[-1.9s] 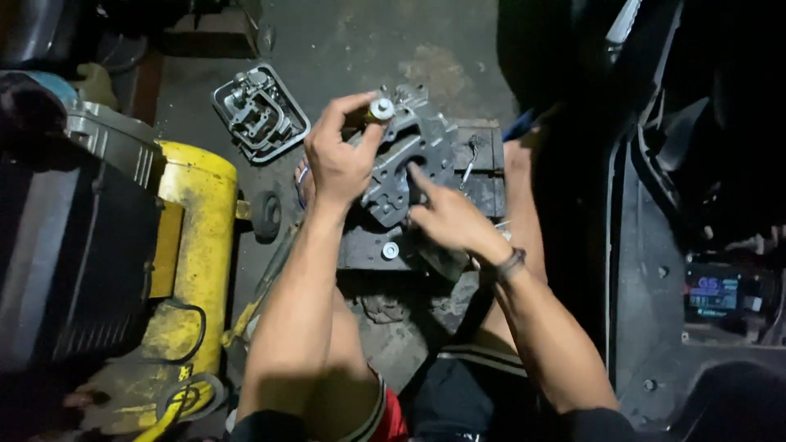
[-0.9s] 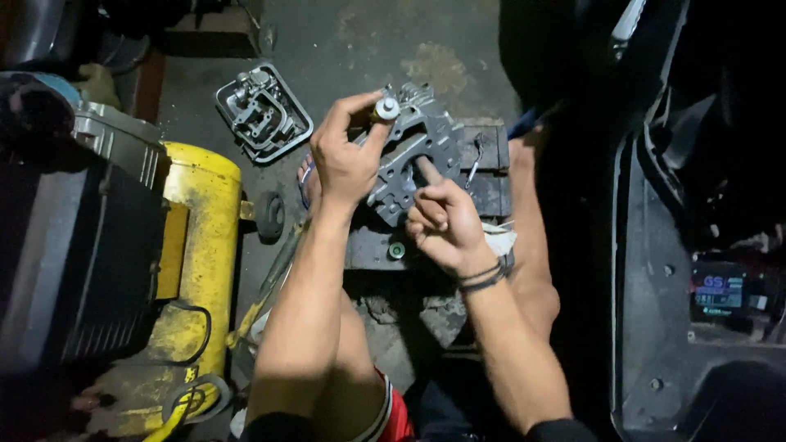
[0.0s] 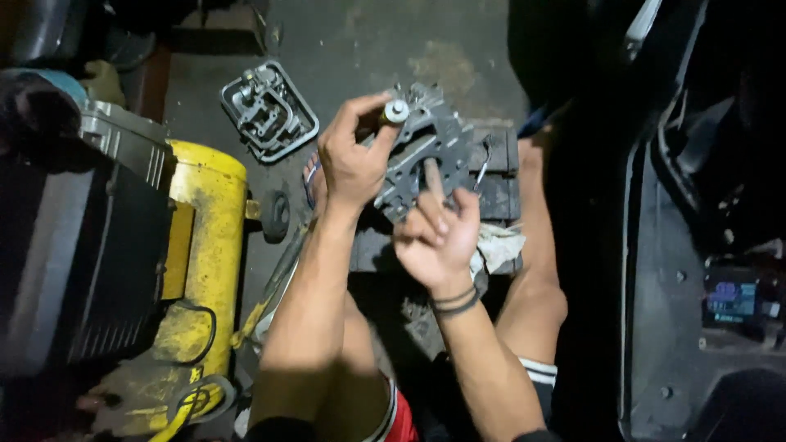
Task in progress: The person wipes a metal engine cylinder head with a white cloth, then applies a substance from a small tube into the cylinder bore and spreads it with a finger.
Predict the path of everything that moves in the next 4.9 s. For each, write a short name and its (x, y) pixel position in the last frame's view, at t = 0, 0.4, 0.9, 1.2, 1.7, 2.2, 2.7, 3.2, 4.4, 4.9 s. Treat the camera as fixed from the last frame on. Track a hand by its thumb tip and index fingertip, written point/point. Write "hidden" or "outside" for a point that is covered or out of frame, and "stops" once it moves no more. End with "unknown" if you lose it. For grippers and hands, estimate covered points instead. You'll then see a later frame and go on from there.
right hand: (463, 188)/(446, 188) (416, 219)/(422, 165) (430, 219)/(427, 173) (440, 206)/(433, 172) (445, 209)/(435, 171) (452, 221)/(439, 169) (459, 224)/(430, 182) (467, 219)/(425, 180) (446, 236)/(430, 187) (437, 237)/(421, 188)

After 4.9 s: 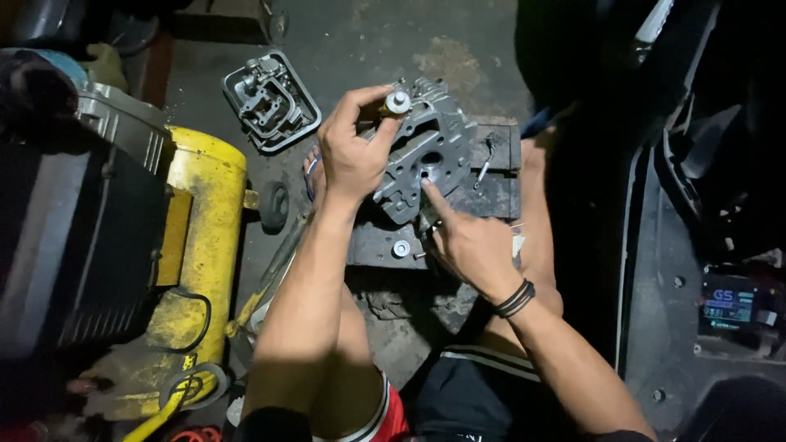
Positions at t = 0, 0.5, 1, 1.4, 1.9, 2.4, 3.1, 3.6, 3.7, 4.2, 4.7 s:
right hand: (440, 232)/(426, 182) (447, 230)/(430, 179) (443, 220)/(433, 171) (437, 229)/(425, 172) (436, 236)/(420, 185) (440, 233)/(423, 185) (436, 233)/(420, 178) (433, 237)/(417, 190) (425, 237)/(412, 185) (435, 236)/(423, 189) (438, 239)/(426, 189)

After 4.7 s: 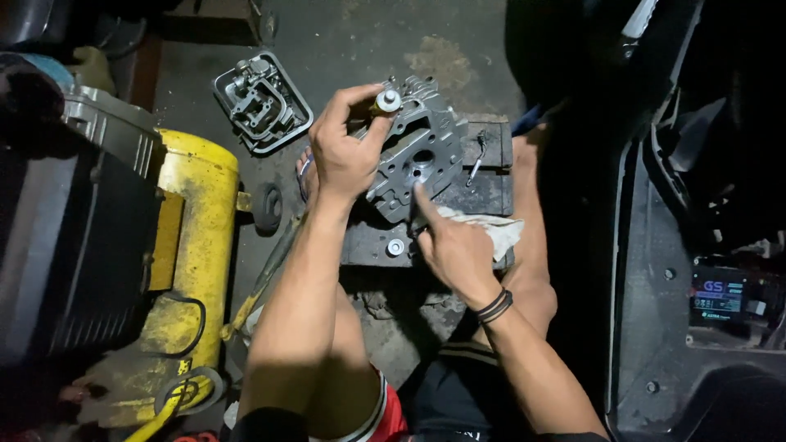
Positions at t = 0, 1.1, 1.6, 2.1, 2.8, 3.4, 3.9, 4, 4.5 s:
small yellow tube with silver top: (386, 103) (383, 101) (382, 100) (382, 102) (379, 104) (342, 136) (322, 138) (324, 147) (276, 186)
left hand: (388, 109)/(380, 89) (386, 107)/(377, 88) (389, 106)/(378, 87) (387, 107)/(376, 87) (384, 109)/(374, 89) (345, 143)/(335, 124) (328, 149)/(315, 129) (331, 156)/(315, 137) (281, 193)/(267, 176)
right hand: (431, 237)/(418, 188) (436, 236)/(424, 185) (428, 234)/(414, 189) (449, 215)/(434, 165) (440, 219)/(424, 172) (430, 219)/(398, 184) (448, 208)/(443, 160) (471, 207)/(469, 159) (488, 195)/(483, 147)

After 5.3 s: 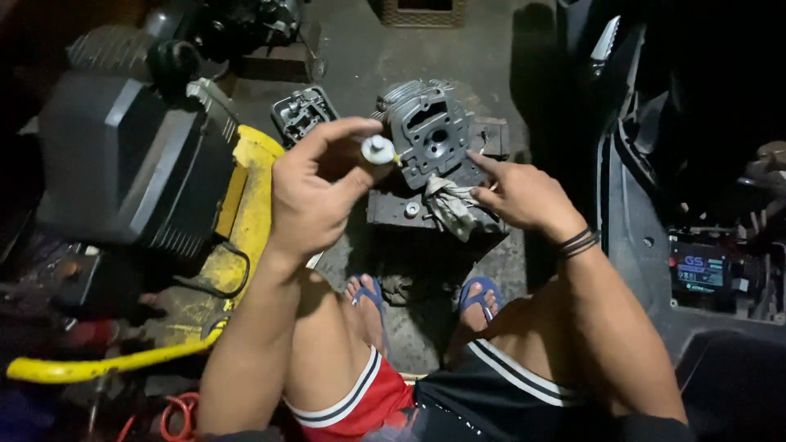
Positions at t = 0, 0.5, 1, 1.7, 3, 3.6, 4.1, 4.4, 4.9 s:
small yellow tube with silver top: (376, 151) (417, 77) (447, 81) (450, 79) (436, 100) stops
left hand: (386, 167)/(375, 127) (426, 88)/(415, 64) (446, 88)/(453, 66) (448, 86)/(446, 60) (437, 107)/(433, 83) stops
right hand: (478, 195)/(476, 159) (473, 204)/(466, 158) (475, 177)/(451, 146) (468, 180)/(458, 150) (473, 184)/(452, 161) (471, 189)/(454, 161) stops

